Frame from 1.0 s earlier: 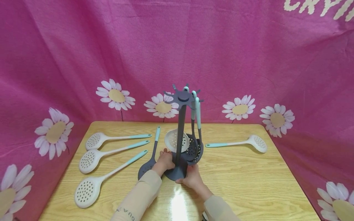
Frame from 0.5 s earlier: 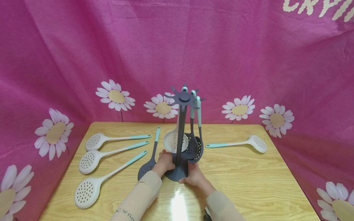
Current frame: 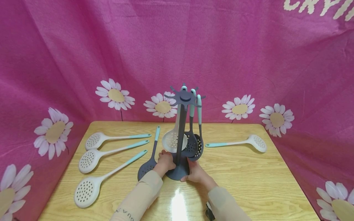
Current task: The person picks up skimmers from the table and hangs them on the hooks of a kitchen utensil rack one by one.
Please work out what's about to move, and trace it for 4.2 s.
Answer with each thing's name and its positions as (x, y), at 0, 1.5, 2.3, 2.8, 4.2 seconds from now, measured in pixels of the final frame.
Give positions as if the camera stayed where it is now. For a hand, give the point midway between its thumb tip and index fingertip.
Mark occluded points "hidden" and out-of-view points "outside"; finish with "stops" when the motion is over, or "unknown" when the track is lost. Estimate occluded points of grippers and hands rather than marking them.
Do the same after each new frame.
left hand: (173, 160) (164, 149) (163, 115) (173, 107) (177, 107)
right hand: (184, 163) (190, 160) (215, 141) (218, 142) (218, 146)

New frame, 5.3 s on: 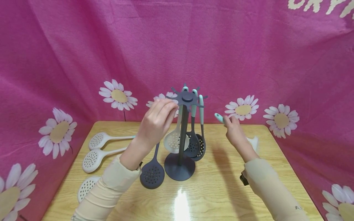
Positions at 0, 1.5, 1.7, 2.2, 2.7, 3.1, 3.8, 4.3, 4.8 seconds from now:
white skimmer with mint handle: (242, 135) (220, 133) (216, 134) (210, 134) (206, 134) (201, 134) (199, 135) (199, 137) (198, 139)
right hand: (225, 122) (218, 116) (214, 117) (208, 119) (203, 119) (200, 119) (197, 119) (198, 119) (210, 104)

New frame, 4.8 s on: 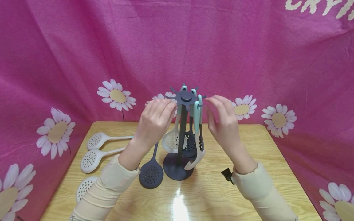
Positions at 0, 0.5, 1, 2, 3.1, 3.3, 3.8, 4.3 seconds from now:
left hand: (177, 105) (177, 105) (177, 105) (159, 109) (160, 144) (159, 147) stops

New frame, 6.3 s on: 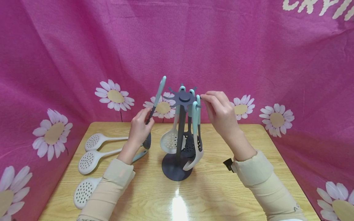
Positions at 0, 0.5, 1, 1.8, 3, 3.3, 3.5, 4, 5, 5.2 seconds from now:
dark gray skimmer with mint handle: (150, 117) (151, 117) (153, 117) (159, 120) (164, 126) stops
left hand: (156, 113) (157, 113) (159, 114) (164, 118) (168, 123) (168, 122) (166, 123) (152, 127) (146, 150) (145, 152)

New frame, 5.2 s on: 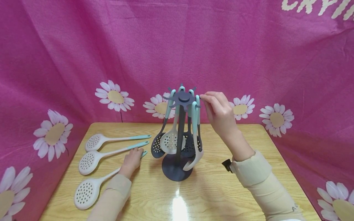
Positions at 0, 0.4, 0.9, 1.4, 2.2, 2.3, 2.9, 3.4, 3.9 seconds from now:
white skimmer with mint handle: (105, 178) (104, 178) (105, 178) (106, 175) (123, 153) (124, 151) (137, 137) (142, 133) (147, 132)
left hand: (145, 152) (144, 153) (144, 153) (145, 147) (149, 129) (149, 127) (152, 113) (155, 107) (162, 106)

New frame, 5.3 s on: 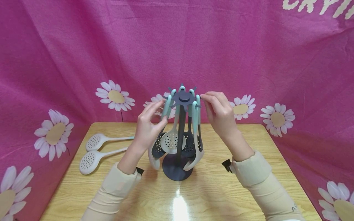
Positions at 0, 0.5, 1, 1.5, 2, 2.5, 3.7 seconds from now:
left hand: (169, 109) (169, 109) (169, 110) (153, 113) (144, 128) (137, 141) (135, 146)

